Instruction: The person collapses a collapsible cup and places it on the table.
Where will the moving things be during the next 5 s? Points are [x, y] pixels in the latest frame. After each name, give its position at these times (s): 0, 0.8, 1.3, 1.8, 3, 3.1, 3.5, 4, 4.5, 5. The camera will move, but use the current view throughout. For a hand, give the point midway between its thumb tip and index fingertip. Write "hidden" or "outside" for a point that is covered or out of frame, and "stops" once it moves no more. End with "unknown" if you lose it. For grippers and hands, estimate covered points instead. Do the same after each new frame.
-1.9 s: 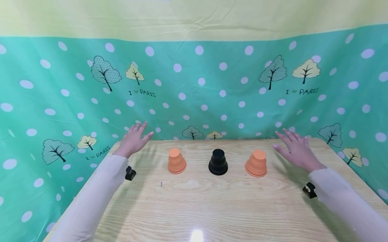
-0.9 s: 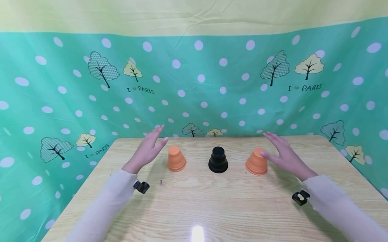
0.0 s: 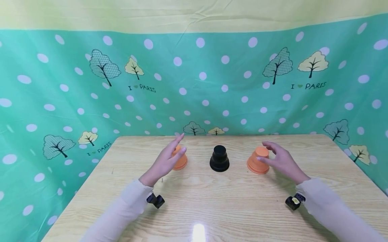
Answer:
orange collapsible cup: [258, 161] [257, 161] [246, 158] [233, 159] [223, 161] [222, 161] [221, 159] stops
left hand: [182, 141] [201, 153] [206, 154] [211, 152] [218, 152] [217, 152] [214, 151] stops
right hand: [260, 151] [257, 155] [247, 156] [236, 162] [222, 171] [221, 171] [223, 173] [231, 150] [224, 147] [222, 148]

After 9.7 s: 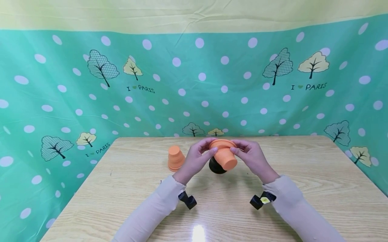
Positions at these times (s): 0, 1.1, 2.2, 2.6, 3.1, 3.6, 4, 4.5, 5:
right hand: [227, 146] [221, 152] [229, 144] [227, 144] [223, 149] [221, 153] [222, 153] [229, 145] [229, 144]

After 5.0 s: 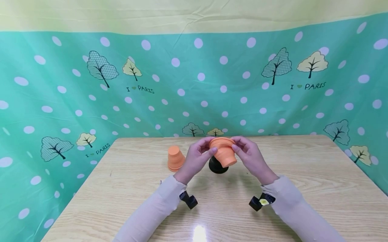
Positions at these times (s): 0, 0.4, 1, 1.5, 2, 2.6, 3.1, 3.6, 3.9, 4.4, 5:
right hand: [228, 144] [228, 144] [226, 145] [221, 149] [222, 150] [226, 146] [225, 147] [225, 147] [223, 148] [222, 149] [222, 151]

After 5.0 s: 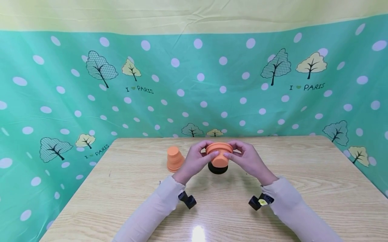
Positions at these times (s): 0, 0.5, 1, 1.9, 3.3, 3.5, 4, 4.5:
right hand: [222, 151] [226, 146] [227, 144] [225, 146] [222, 150] [223, 151] [222, 152] [220, 157]

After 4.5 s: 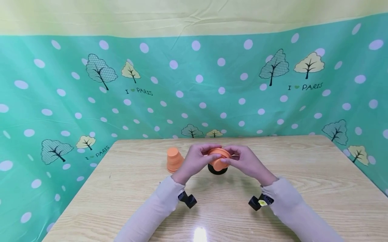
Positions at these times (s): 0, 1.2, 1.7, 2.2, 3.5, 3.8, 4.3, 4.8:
orange collapsible cup: [219, 159] [221, 152] [220, 156] [222, 149] [222, 157] [222, 153] stops
left hand: [220, 151] [216, 147] [218, 150] [216, 143] [219, 152] [216, 144] stops
right hand: [218, 157] [222, 151] [220, 153] [224, 147] [221, 156] [223, 152] stops

